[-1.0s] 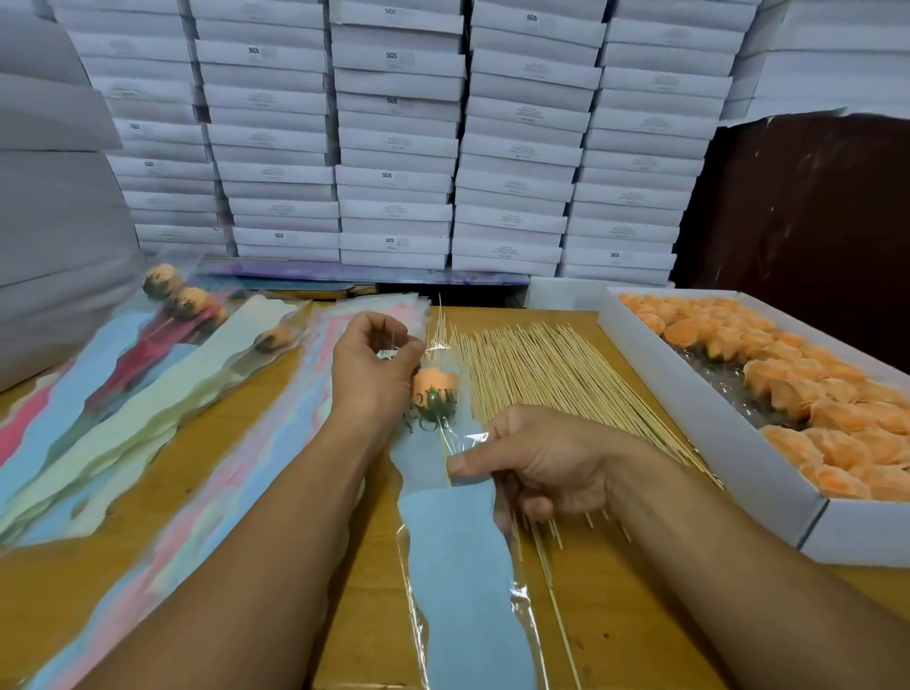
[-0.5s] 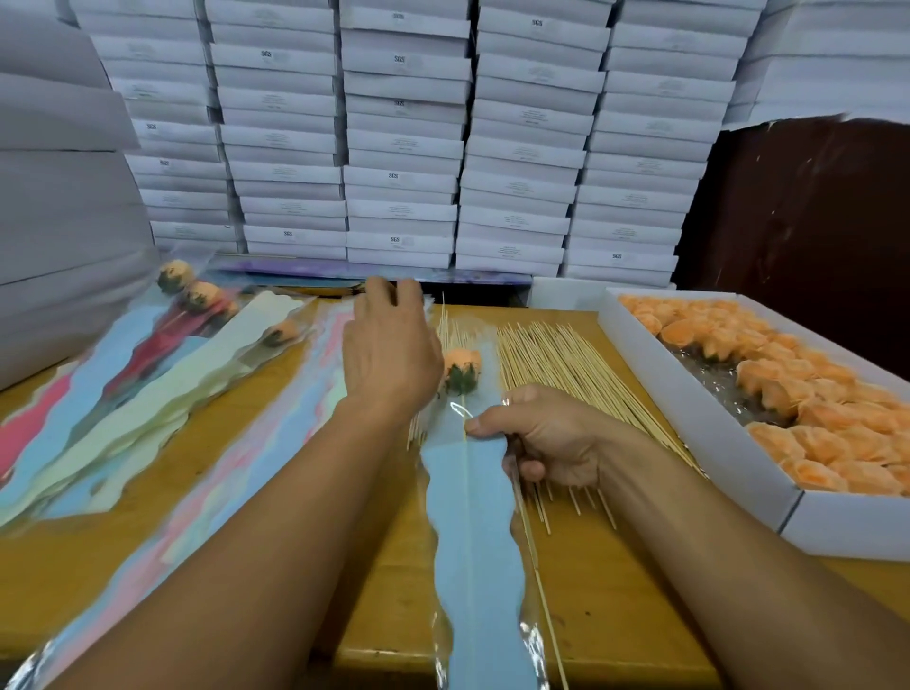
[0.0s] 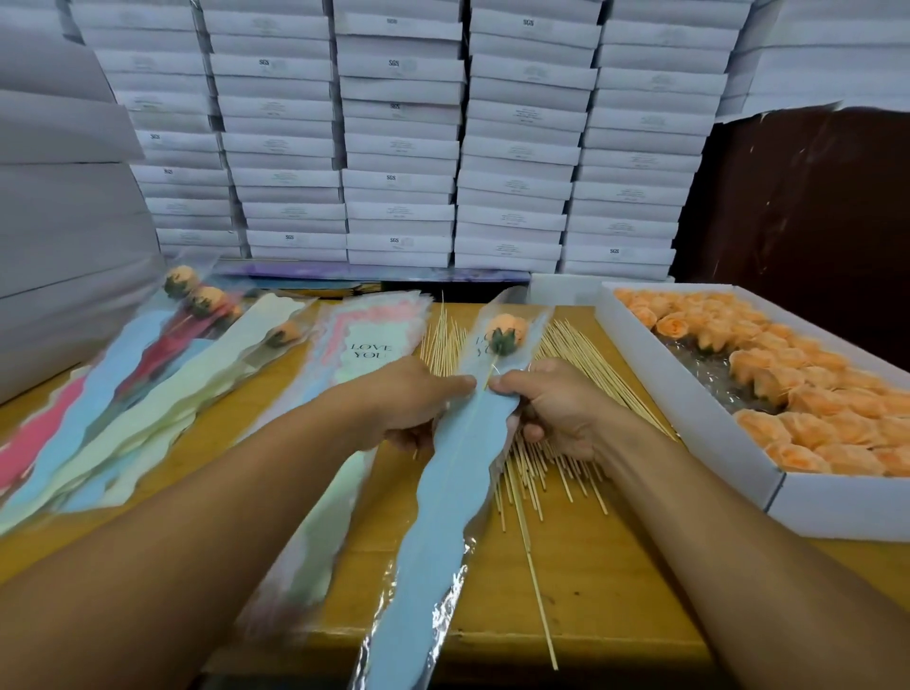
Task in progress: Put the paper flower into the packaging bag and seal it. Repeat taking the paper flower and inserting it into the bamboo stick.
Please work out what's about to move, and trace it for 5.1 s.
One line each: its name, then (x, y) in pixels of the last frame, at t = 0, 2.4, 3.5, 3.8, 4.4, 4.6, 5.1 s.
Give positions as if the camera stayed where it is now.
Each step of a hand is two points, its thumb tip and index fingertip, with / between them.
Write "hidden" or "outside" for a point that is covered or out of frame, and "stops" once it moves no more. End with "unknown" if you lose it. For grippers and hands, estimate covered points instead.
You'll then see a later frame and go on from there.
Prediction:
orange flower in blue packaging bag: (449, 491) (120, 398) (172, 345) stops
left hand: (472, 381)/(443, 418) (150, 354)/(97, 319) (502, 366)/(494, 372) (501, 365)/(496, 372) (505, 367)/(502, 372) (505, 368)/(501, 373) (530, 360)/(514, 355)
right hand: (489, 385)/(486, 395) (435, 435)/(427, 447) (529, 360)/(520, 361) (614, 317)/(607, 324) (731, 366)/(734, 367) (743, 381)/(749, 366) (675, 295)/(703, 296)

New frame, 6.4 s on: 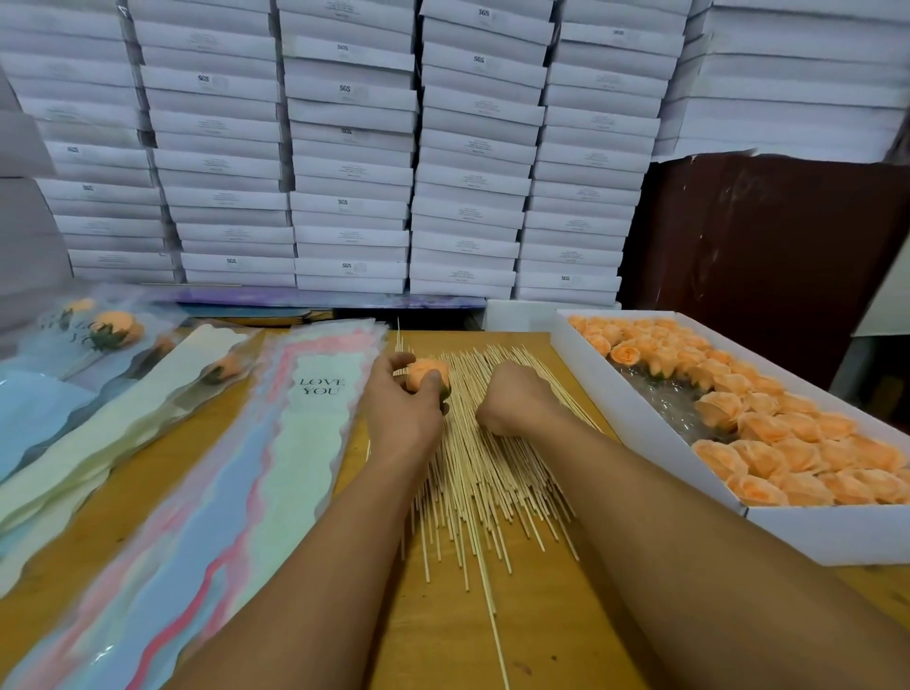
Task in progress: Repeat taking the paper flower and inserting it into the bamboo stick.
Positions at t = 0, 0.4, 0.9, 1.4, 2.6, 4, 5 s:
orange paper flower head: (425, 376) (427, 380) (422, 381) (426, 379) (412, 350) (412, 353) (422, 342)
thin bamboo stick: hidden hidden (525, 467) (509, 473) (522, 507) stops
left hand: (429, 370)/(413, 352) (429, 374)/(410, 358) (417, 377)/(416, 354) (419, 377)/(413, 361) (414, 338)/(422, 334) (415, 342)/(421, 339) (448, 365)/(448, 371)
right hand: (488, 410)/(497, 400) (493, 407)/(502, 412) (502, 433)/(485, 420) (473, 425)/(457, 442) (461, 419)/(438, 425) (461, 425)/(435, 431) (467, 419)/(446, 429)

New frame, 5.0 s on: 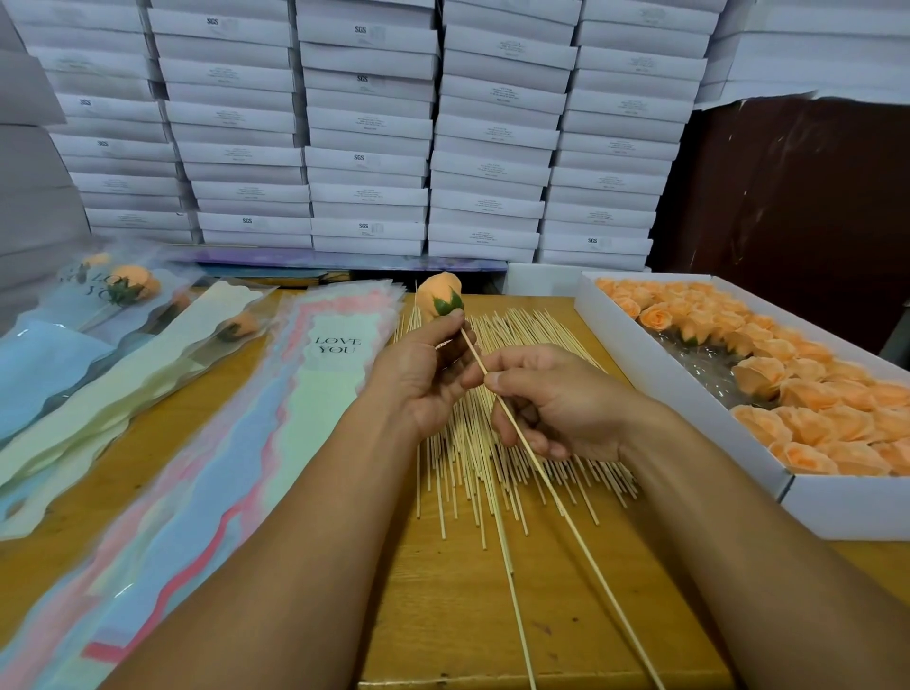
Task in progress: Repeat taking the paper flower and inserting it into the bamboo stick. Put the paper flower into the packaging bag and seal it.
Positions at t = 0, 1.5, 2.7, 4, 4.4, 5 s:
orange paper flower head: (439, 296) (467, 308) (473, 306) (491, 300) (452, 308) (483, 301)
thin bamboo stick: (542, 472) (544, 467) (536, 458) (568, 459) (639, 450) (548, 475)
pale green LOVE YOU packaging bag: (307, 428) (307, 428) (313, 416) (410, 476) (431, 472) (454, 534)
left hand: (467, 321)/(467, 327) (440, 356)/(441, 354) (361, 368)/(348, 358) (453, 284)/(448, 381) (447, 226)/(467, 362) (426, 301)/(446, 396)
right hand: (486, 377)/(464, 387) (490, 369)/(480, 390) (494, 370)/(481, 389) (506, 349)/(498, 358) (505, 352)/(499, 364) (495, 360)/(489, 370)

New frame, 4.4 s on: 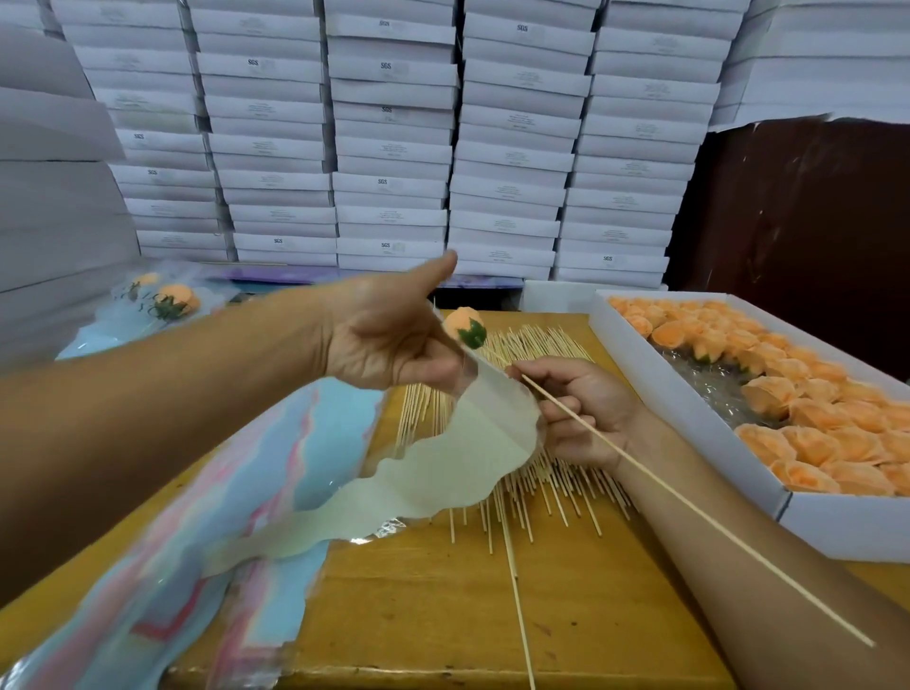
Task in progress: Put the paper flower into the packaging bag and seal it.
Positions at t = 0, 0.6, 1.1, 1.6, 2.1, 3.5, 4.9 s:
orange paper flower head: (464, 327) (493, 321) (468, 321) (536, 293) (589, 319) (531, 229) (562, 212)
thin bamboo stick: (640, 465) (553, 487) (531, 479) (553, 369) (495, 344) (506, 319) (520, 331)
pale green LOVE YOU packaging bag: (434, 474) (455, 531) (452, 541) (386, 559) (394, 576) (377, 585) (400, 583)
left hand: (459, 253)/(476, 378) (440, 321)/(457, 409) (443, 404)/(454, 406) (450, 424)/(443, 338) (454, 440)/(453, 376) (458, 467)/(462, 404) (458, 450)/(478, 399)
right hand: (513, 369)/(507, 381) (503, 376)/(498, 386) (491, 394)/(486, 412) (536, 313)/(532, 322) (546, 321)/(538, 327) (521, 266)/(513, 277) (546, 252)/(545, 262)

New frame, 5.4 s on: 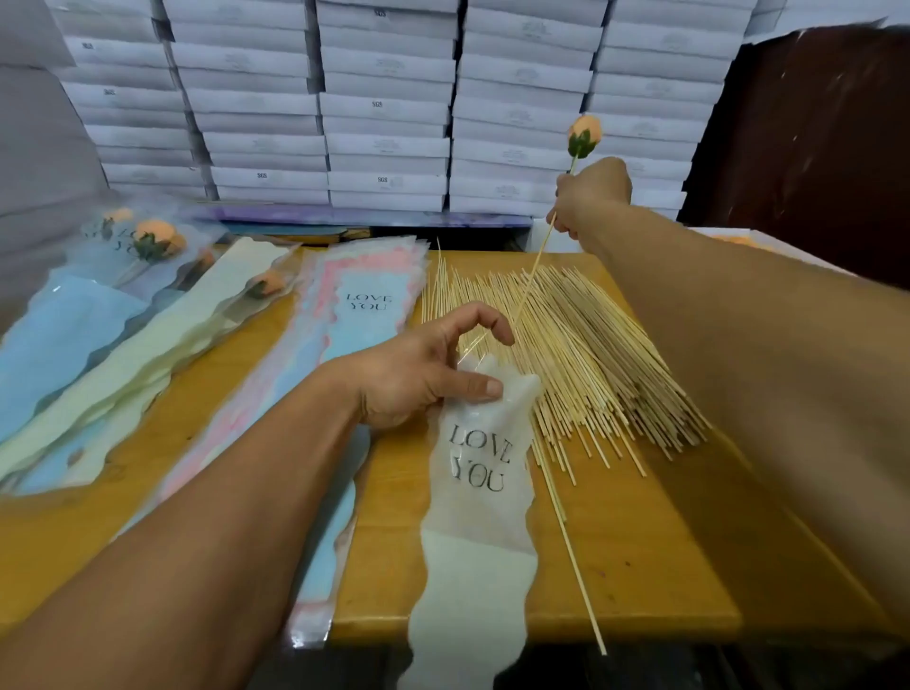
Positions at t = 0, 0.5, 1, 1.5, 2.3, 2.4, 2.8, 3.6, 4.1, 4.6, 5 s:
orange paper flower head: (586, 135) (579, 139) (521, 164) (500, 222) (503, 256) (513, 266) (505, 275) (487, 301) (489, 350) (499, 366) (539, 346)
thin bamboo stick: (536, 266) (533, 262) (508, 304) (483, 376) (474, 399) (477, 406) (487, 414) (460, 444) (448, 480) (432, 483) (480, 449)
pale green LOVE YOU packaging bag: (479, 548) (514, 527) (543, 498) (501, 505) (479, 523) (474, 536) (495, 538) (468, 510) (427, 522) (399, 505) (436, 489)
left hand: (498, 393)/(509, 346) (491, 348)/(486, 346) (480, 325)/(487, 355) (481, 321)/(468, 326) (488, 330)/(476, 329) (494, 337)/(481, 337) (498, 338)/(480, 334) (488, 311)/(478, 308) (473, 286)/(457, 316) (463, 266)/(457, 299) (488, 260)/(454, 322)

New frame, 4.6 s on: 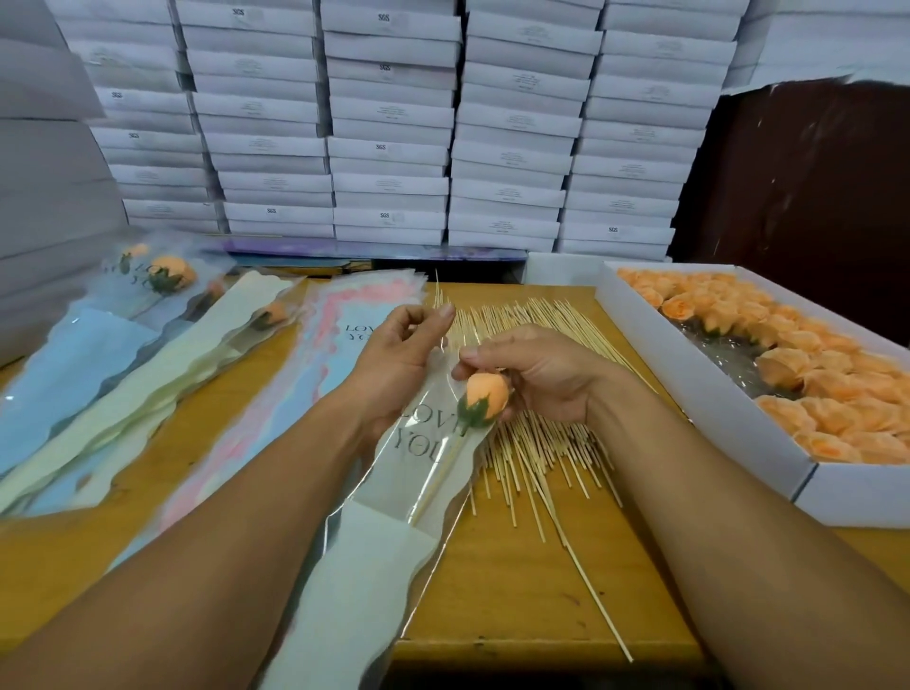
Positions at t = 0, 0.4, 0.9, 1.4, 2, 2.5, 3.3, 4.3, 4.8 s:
orange paper flower head: (485, 397) (525, 379) (533, 364) (523, 349) (377, 262) (410, 248) (321, 216) (162, 242) (162, 238)
thin bamboo stick: (419, 509) (467, 477) (464, 444) (466, 433) (372, 368) (395, 349) (285, 310) hidden hidden
pale green LOVE YOU packaging bag: (387, 531) (425, 519) (391, 506) (408, 503) (362, 430) (383, 410) (258, 365) (64, 372) (59, 360)
left hand: (451, 304)/(448, 333) (476, 298)/(445, 354) (458, 420)/(431, 447) (460, 463)/(468, 449) (389, 346)/(386, 336) (394, 376)/(401, 387) (273, 361)/(270, 362) (63, 392)/(23, 365) (268, 314)/(239, 290)
right hand: (460, 359)/(456, 380) (492, 350)/(495, 358) (505, 335)/(504, 346) (517, 287)/(507, 317) (372, 461)/(380, 484) (373, 436)/(374, 447) (385, 381)/(381, 418) (406, 396)/(406, 415) (467, 360)/(462, 378)

